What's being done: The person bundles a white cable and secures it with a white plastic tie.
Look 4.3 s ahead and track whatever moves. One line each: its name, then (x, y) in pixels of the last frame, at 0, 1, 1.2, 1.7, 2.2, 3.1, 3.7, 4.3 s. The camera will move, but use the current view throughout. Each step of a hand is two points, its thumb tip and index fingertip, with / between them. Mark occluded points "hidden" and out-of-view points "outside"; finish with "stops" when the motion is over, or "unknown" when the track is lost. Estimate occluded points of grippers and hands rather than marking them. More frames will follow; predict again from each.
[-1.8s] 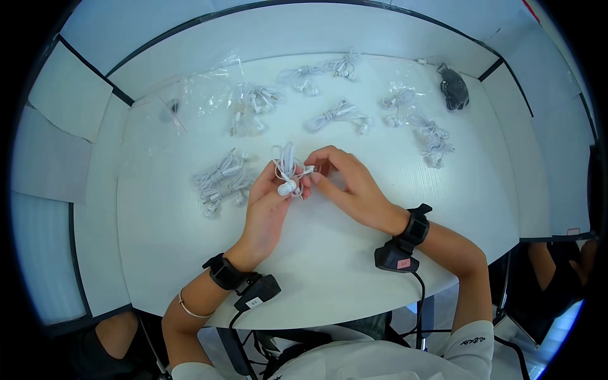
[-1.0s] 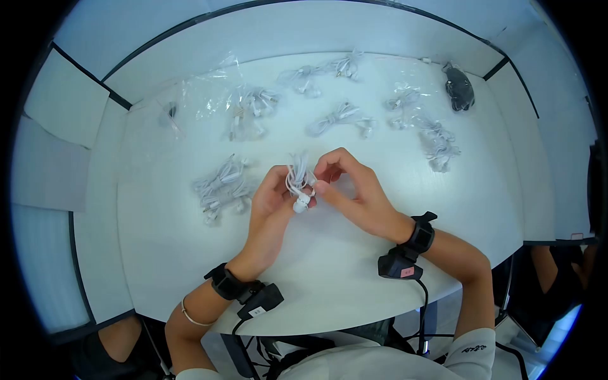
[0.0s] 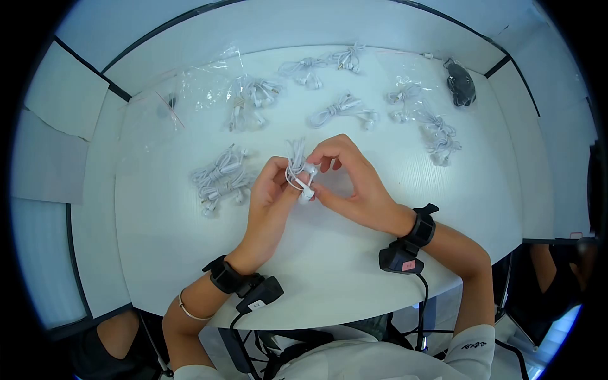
white earphone cable bundle: (298, 170) (299, 178) (304, 176) (314, 176) (317, 177) (319, 184) (324, 196) (312, 186)
left hand: (304, 175)/(301, 170) (296, 187)/(292, 175) (305, 189)/(300, 172) (316, 185)/(308, 185) (322, 193)/(316, 180) (321, 195)/(313, 191) (325, 206)/(317, 195) (324, 198)/(322, 195)
right hand: (320, 189)/(314, 162) (310, 200)/(315, 181) (310, 199)/(318, 185) (333, 174)/(342, 173) (372, 147)/(376, 149) (339, 203)/(341, 195) (353, 184)/(355, 179) (363, 175)/(366, 172)

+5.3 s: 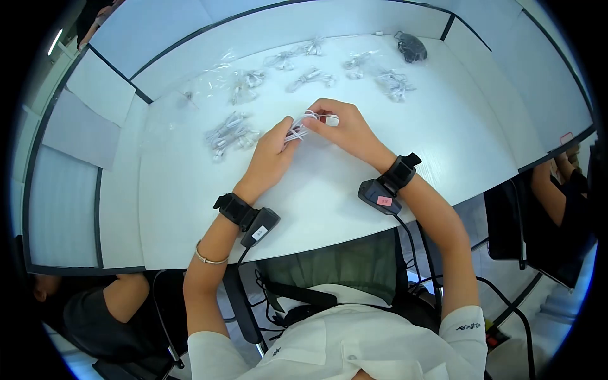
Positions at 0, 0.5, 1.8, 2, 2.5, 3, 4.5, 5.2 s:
white earphone cable bundle: (298, 129) (303, 127) (278, 113) (278, 111) (283, 116) (288, 117) (285, 116) (278, 111)
left hand: (298, 139)/(290, 133) (300, 134)/(299, 125) (276, 119)/(272, 124) (275, 123)/(272, 124) (282, 127)/(277, 128) (289, 123)/(289, 128) (284, 123)/(285, 133) (277, 114)/(285, 125)
right hand: (305, 121)/(312, 121) (313, 112)/(314, 122) (306, 115)/(300, 102) (287, 125)/(290, 113) (288, 127)/(292, 125) (297, 107)/(299, 120) (298, 121)/(299, 127) (293, 127)/(296, 130)

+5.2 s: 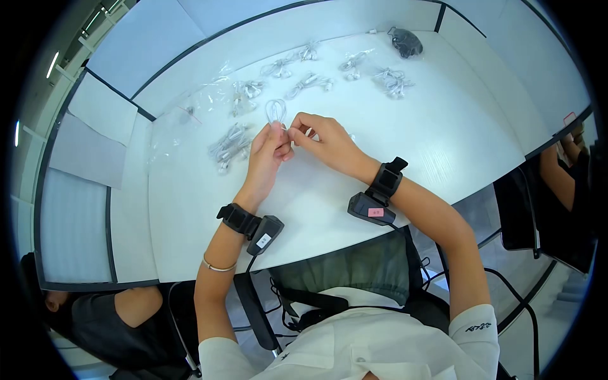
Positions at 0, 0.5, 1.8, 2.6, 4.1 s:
white earphone cable bundle: (276, 120) (275, 120) (298, 130) (300, 129) (277, 125)
left hand: (275, 122)/(285, 132) (274, 124)/(286, 127) (290, 135)/(297, 148) (296, 137)/(287, 144) (268, 124)/(276, 143)
right hand: (293, 134)/(296, 136) (293, 142)/(299, 143) (304, 123)/(303, 124) (309, 116)/(299, 108) (297, 138)/(293, 141)

